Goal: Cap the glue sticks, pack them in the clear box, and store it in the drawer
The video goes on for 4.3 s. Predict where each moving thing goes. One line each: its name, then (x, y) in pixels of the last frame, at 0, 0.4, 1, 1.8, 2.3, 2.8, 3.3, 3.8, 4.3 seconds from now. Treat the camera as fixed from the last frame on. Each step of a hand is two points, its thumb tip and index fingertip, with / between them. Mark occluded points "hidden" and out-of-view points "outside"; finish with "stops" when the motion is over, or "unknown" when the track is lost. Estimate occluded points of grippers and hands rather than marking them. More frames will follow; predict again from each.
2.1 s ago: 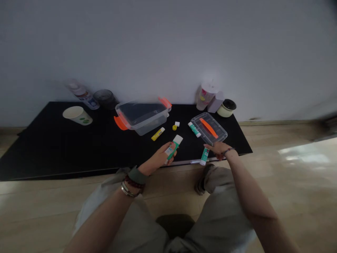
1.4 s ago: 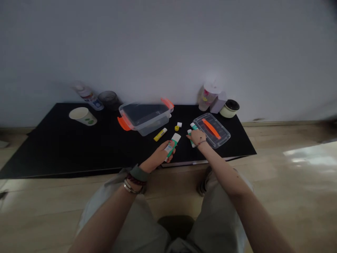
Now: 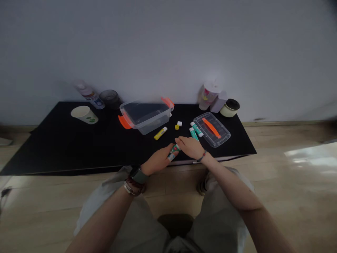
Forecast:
green and white glue stick: (174, 151) (151, 121) (144, 115) (143, 125) stops
green and white glue stick: (194, 136) (194, 136) (194, 136) (194, 136) (188, 134) (164, 143) (162, 142) (162, 142) (167, 138)
left hand: (178, 152)/(177, 152) (154, 118)/(152, 117) (148, 118)/(147, 112) (165, 132)/(165, 129) (172, 146)/(171, 144) (171, 136)/(170, 137) (172, 139)/(168, 141) (172, 143)/(169, 143) (175, 139)/(172, 134)
right hand: (176, 140)/(178, 145) (182, 133)/(184, 140) (178, 137)/(182, 143) (195, 133)/(199, 134) (187, 137)/(192, 140) (181, 131)/(180, 130) (183, 126)/(179, 121) (183, 127)/(180, 121) (175, 127)/(175, 122)

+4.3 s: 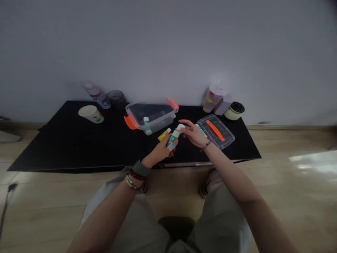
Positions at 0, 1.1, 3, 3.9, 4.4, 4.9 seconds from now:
green and white glue stick: (173, 140) (180, 148) (182, 148) (179, 145) (152, 106) (152, 121)
left hand: (180, 141)/(177, 136) (186, 147)/(182, 149) unknown
right hand: (180, 129)/(180, 124) (182, 132)/(187, 140) (183, 132)/(185, 141) (179, 135)/(179, 136) (182, 133)/(180, 135) (179, 134)/(178, 137)

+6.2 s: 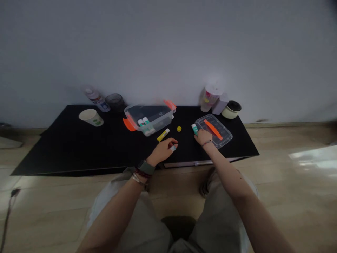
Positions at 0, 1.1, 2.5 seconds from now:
green and white glue stick: (196, 131) (165, 141) (177, 149)
white glue stick cap: (173, 117) (175, 114) (184, 140)
left hand: (177, 146)/(177, 145) (168, 131)/(171, 138) (183, 146)/(183, 151)
right hand: (195, 136)/(199, 133) (176, 116)/(172, 114) (178, 138)/(182, 140)

